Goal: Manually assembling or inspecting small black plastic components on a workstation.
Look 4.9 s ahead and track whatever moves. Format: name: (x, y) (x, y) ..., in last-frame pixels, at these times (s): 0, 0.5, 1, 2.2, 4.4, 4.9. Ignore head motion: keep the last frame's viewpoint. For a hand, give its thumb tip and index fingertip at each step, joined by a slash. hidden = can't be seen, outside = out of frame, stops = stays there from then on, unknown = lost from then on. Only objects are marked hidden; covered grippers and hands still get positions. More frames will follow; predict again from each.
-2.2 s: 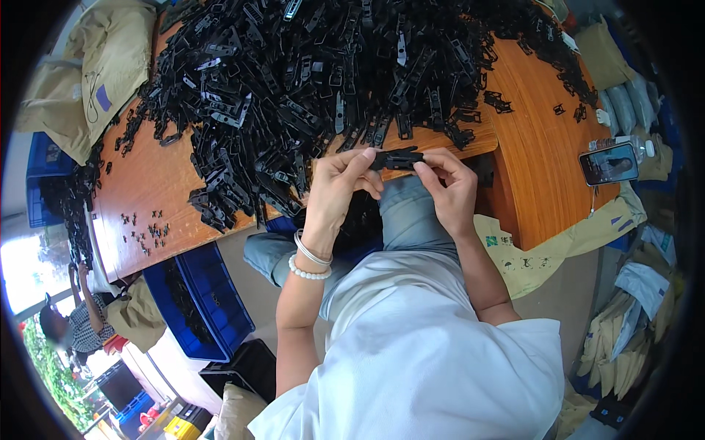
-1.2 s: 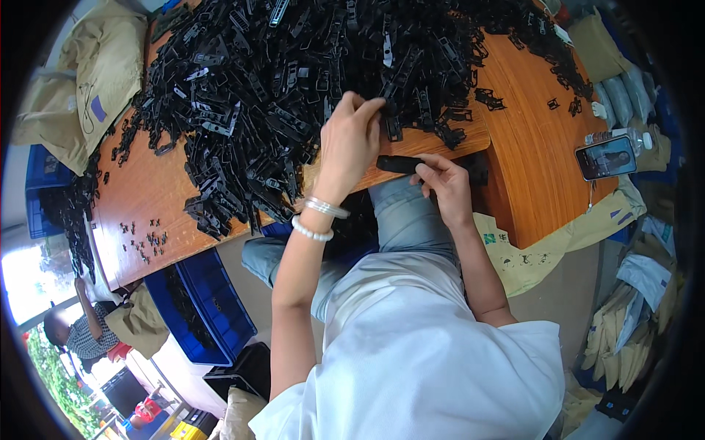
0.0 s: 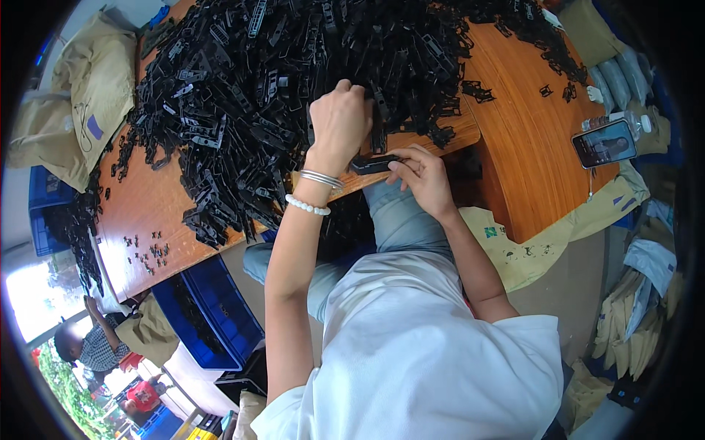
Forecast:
black plastic clip body: (377, 164) (375, 165) (361, 211) (354, 214) hidden hidden
black plastic clip lever: hidden (318, 125) (342, 179) (341, 207) hidden hidden
small black plastic buckle frame: hidden hidden hidden hidden (371, 171) (365, 199)
left hand: (369, 98)/(359, 93) (309, 111)/(306, 107) (339, 184)/(342, 164) (356, 227)/(345, 202) (337, 191)/(353, 182) (343, 197)/(358, 185)
right hand: (392, 164)/(389, 157) (394, 166)/(389, 158) (384, 197)/(372, 188) (368, 206)/(359, 186) (383, 176)/(374, 171) (375, 205)/(365, 200)

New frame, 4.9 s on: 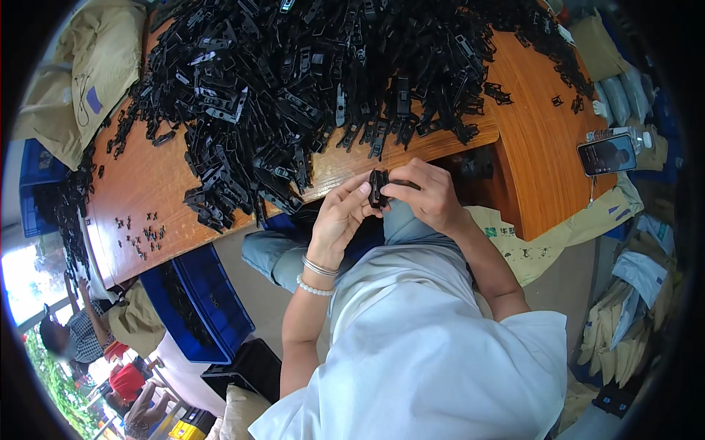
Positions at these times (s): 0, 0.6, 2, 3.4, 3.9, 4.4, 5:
black plastic clip body: (377, 189) (396, 179) (402, 167) (409, 193) (411, 183) (395, 194) hidden
black plastic clip lever: hidden hidden hidden (366, 142) (393, 172) (387, 185) hidden
left hand: (365, 183)/(379, 172) (383, 172)/(388, 166) (373, 146)/(389, 178) (359, 120)/(370, 112) (400, 184)/(393, 167) (398, 206)/(395, 182) (196, 125)/(195, 124)
right hand: (398, 193)/(390, 187) (405, 195)/(405, 182) (423, 171)/(421, 172) (427, 185)/(420, 175) (422, 191)/(419, 176) (413, 191)/(407, 169) (402, 198)/(390, 195)

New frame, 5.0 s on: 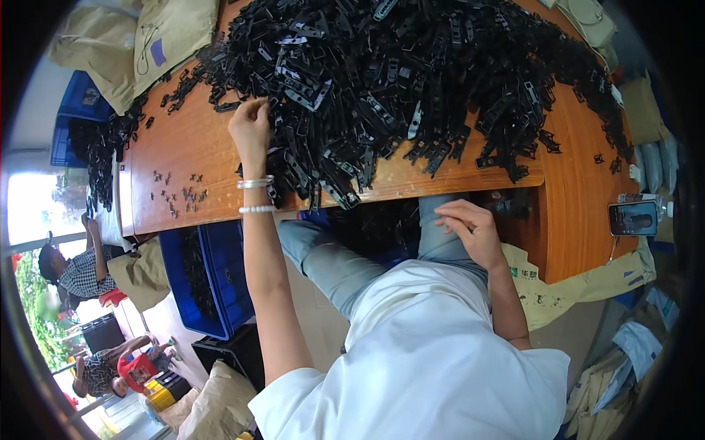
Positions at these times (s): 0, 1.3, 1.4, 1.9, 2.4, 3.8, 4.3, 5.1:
black plastic clip body: hidden (431, 179) (446, 190) (451, 201) (477, 200) (474, 188) (515, 191) (495, 197)
small black plastic buckle frame: hidden (520, 177) (493, 192) (463, 201) hidden hidden hidden hidden
left hand: (266, 102)/(265, 101) (435, 195)/(433, 167) (453, 207)/(450, 176) (452, 216)/(452, 190) (469, 209)/(469, 193) (479, 197)/(474, 191) (524, 156)/(512, 156) (468, 158)/(471, 138)
right hand: (449, 219)/(439, 214) (517, 182)/(523, 177) (492, 197)/(502, 192) (468, 216)/(467, 206) (480, 220)/(481, 204) (489, 200)/(490, 189) (527, 197)/(521, 187) (509, 200)/(505, 189)

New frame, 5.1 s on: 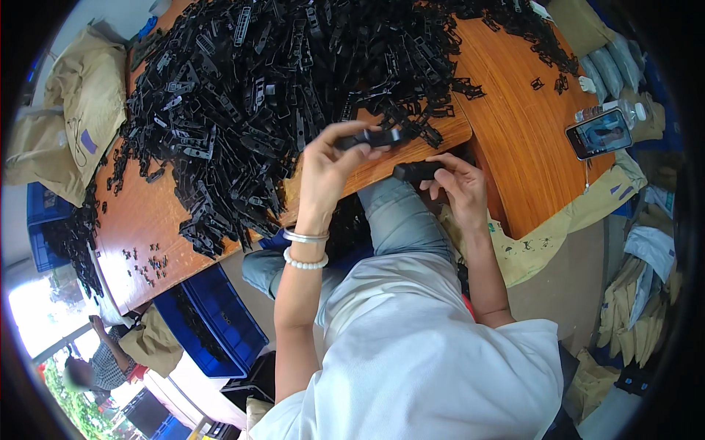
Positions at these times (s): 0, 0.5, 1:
black plastic clip body: (419, 172) (395, 186) (385, 196)
black plastic clip lever: (370, 139) (383, 173) (375, 188)
left hand: (366, 146)/(365, 122) (384, 204)/(384, 162) (385, 216)/(380, 180)
right hand: (435, 169)/(428, 159) (410, 191)/(408, 161) (401, 193)/(396, 175)

